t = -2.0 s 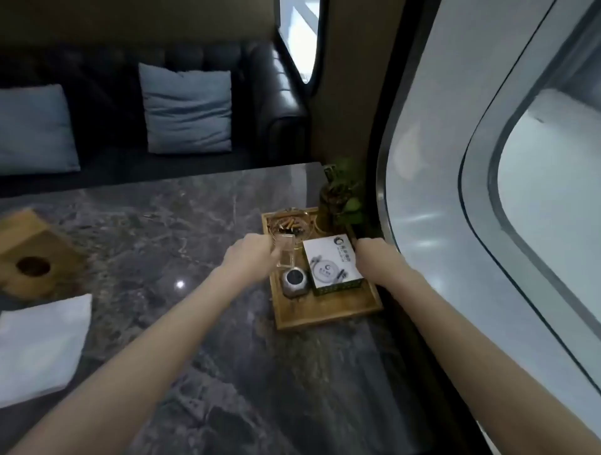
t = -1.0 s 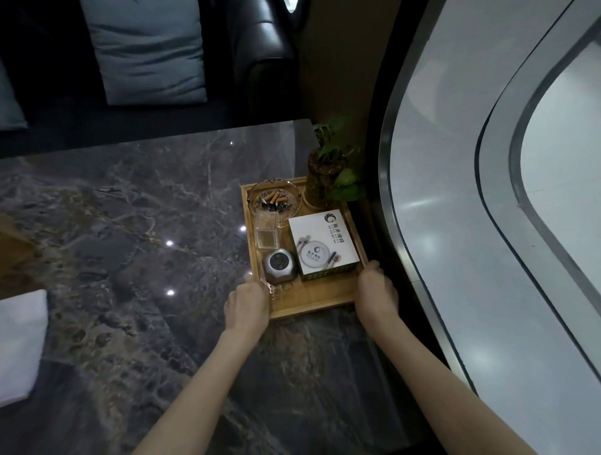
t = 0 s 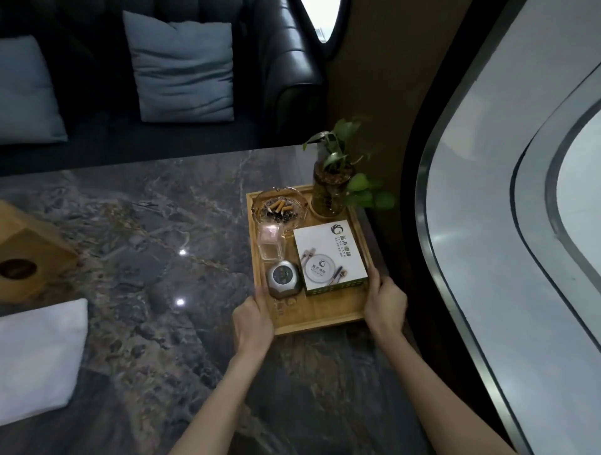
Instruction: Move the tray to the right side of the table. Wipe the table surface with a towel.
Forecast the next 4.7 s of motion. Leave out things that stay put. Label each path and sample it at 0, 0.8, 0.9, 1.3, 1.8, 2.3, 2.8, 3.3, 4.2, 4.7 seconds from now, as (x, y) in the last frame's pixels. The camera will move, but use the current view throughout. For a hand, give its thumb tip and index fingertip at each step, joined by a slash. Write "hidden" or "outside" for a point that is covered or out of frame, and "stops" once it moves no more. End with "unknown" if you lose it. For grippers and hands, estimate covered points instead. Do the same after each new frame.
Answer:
wooden tray with plant and tabletop items: (311, 259) (188, 291) (178, 297) (169, 309) stops
white folded towel: (36, 359) (36, 359) (36, 359) (36, 359) (36, 359) (36, 359) (36, 359) (55, 356) (46, 344) (182, 311)
left hand: (257, 282)/(268, 308) (104, 328)/(128, 345) (95, 335)/(122, 353) (87, 347)/(112, 367) (105, 351)/(113, 367) (107, 354)/(108, 367) (41, 354)/(29, 388) outside outside (112, 302)/(118, 299)
right hand: (376, 266)/(372, 282) (260, 302)/(255, 328) (249, 307)/(245, 336) (235, 320)/(232, 347) (228, 329)/(236, 345) (223, 334)/(239, 342) (148, 300)/(169, 316) (48, 332)/(54, 293) (13, 331)/(20, 314) (169, 308)/(185, 311)

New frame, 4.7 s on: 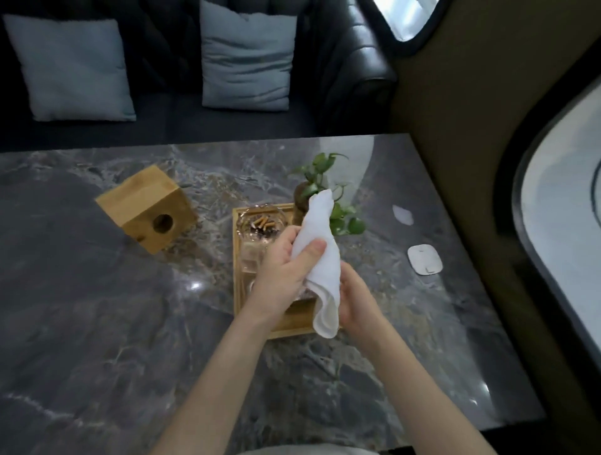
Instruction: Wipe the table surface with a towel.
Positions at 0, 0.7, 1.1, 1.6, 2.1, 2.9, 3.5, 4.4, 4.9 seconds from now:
white folded towel: (319, 263) (432, 259) (475, 199) (423, 208) (416, 205) (399, 191) (394, 212) (396, 193) (400, 221)
left hand: (324, 238)/(323, 237) (395, 248)/(399, 256) (377, 239)/(361, 223) (377, 236)/(354, 221) (373, 237)/(353, 224) (374, 238)/(351, 225) (385, 231)/(344, 225) (382, 232)/(345, 226) (388, 230)/(347, 224)
right hand: (324, 256)/(314, 265) (472, 230)/(431, 232) (491, 169)/(472, 178) (388, 199)/(391, 195) (386, 213)/(384, 193) (367, 197)/(386, 177) (381, 230)/(366, 211) (374, 203)/(374, 184) (389, 235)/(375, 224)

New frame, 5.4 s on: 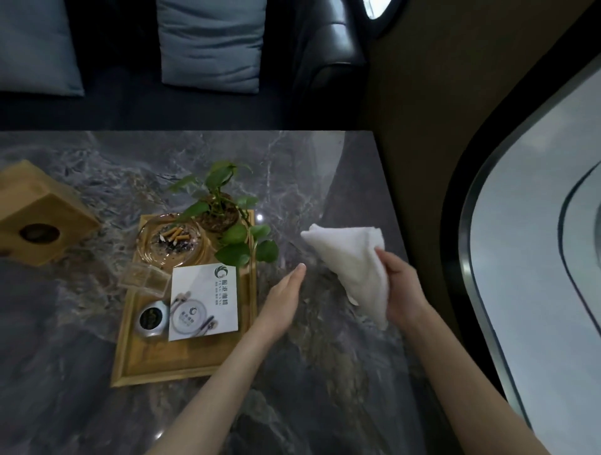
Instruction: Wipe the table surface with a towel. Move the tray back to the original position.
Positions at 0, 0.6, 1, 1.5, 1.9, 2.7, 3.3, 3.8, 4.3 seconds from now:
white folded towel: (355, 265) (216, 341) (75, 353) (65, 313) (76, 320) (69, 320) stops
left hand: (303, 262)/(307, 262) (162, 346)/(186, 329) outside outside/(5, 298) (8, 356)/outside (6, 367)/(27, 363) (131, 359)/(122, 344) (119, 352)/(121, 352) (119, 326)/(133, 337)
right hand: (371, 250)/(348, 258) (240, 297)/(192, 313) (98, 324)/(61, 344) (66, 303)/(76, 287) (79, 330)/(111, 303) (65, 367)/(73, 352) (248, 348)/(263, 340) (251, 342)/(258, 346) (253, 325)/(255, 323)

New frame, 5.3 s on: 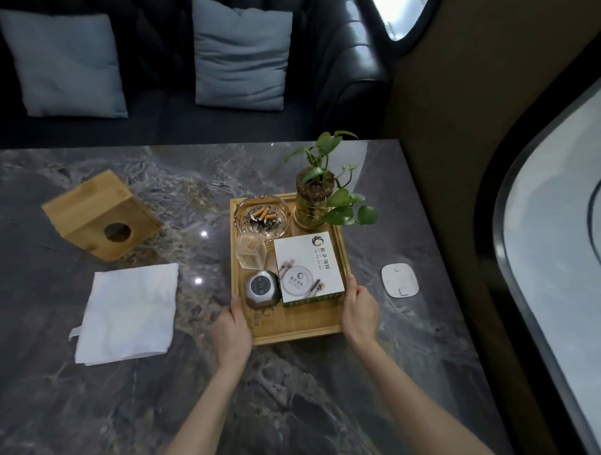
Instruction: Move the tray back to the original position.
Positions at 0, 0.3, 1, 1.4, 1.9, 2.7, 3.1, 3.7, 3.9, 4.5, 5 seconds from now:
wooden tray with plant and tabletop items: (289, 267) (344, 257) (398, 272) (399, 275) (398, 275) (402, 280) (405, 284) (407, 270) (408, 264) (404, 252) (400, 248)
left hand: (232, 292)/(244, 306) (292, 278)/(302, 295) (346, 289)/(352, 307) (348, 292)/(355, 310) (350, 293)/(346, 312) (355, 302)/(339, 311) (384, 353)/(348, 312) (378, 331)/(351, 294) (380, 324)/(353, 288) (384, 311)/(357, 277) (378, 303)/(357, 273)
right hand: (353, 273)/(343, 295) (413, 264)/(399, 279) (460, 285)/(444, 301) (458, 289)/(440, 303) (453, 294)/(448, 307) (463, 318)/(455, 308) (439, 358)/(447, 322) (439, 343)/(453, 310) (445, 337)/(454, 303) (438, 319)/(457, 289) (437, 314)/(453, 284)

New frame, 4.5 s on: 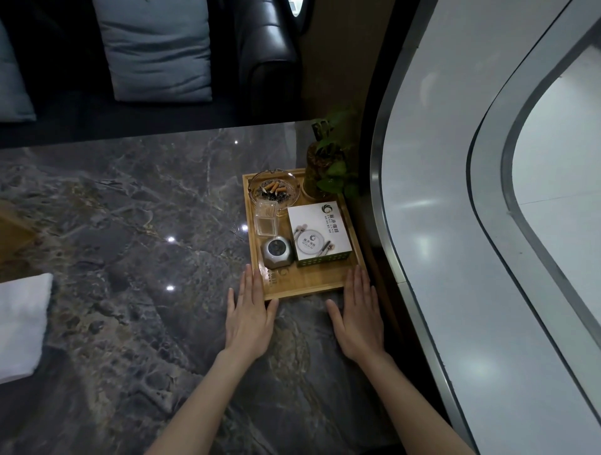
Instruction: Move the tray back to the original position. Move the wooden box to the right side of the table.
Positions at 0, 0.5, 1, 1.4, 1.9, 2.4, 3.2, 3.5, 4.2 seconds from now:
wooden tissue box with oval hole: (13, 233) (13, 233) (13, 233) (13, 233) (13, 233) (13, 233) (23, 231) (26, 233) (120, 234)
left hand: (275, 297)/(253, 265) (274, 290)/(252, 261) (275, 286)/(253, 258) (271, 283)/(257, 255) (139, 255)/(149, 259) outside outside outside outside
right hand: (330, 299)/(353, 266) (330, 294)/(351, 261) (327, 287)/(351, 257) (327, 280)/(348, 259) (180, 249)/(195, 245) outside outside outside (7, 175)/(14, 189)

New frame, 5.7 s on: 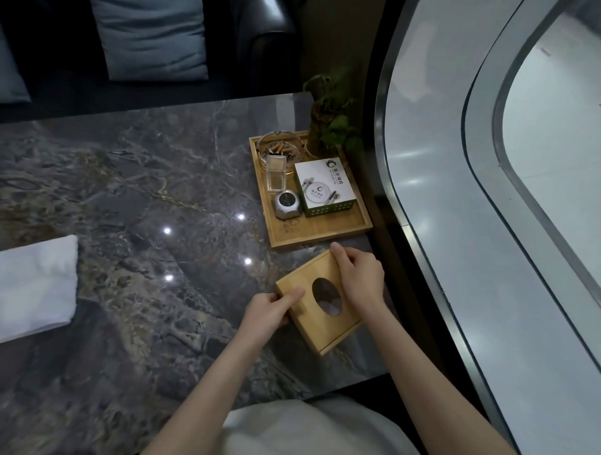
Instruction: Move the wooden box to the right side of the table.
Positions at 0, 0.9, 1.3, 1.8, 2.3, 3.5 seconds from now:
wooden tissue box with oval hole: (322, 300) (320, 298) (326, 299) (333, 282) (345, 266) (360, 254)
left hand: (301, 286)/(298, 295) (308, 303)/(277, 262) (308, 325)/(285, 281) (313, 304)/(297, 264) (324, 283)/(312, 245) (341, 263)/(333, 226)
right hand: (336, 242)/(331, 251) (338, 289)/(349, 259) (316, 331)/(345, 291) (321, 313)/(352, 280) (332, 294)/(364, 265) (348, 276)/(375, 252)

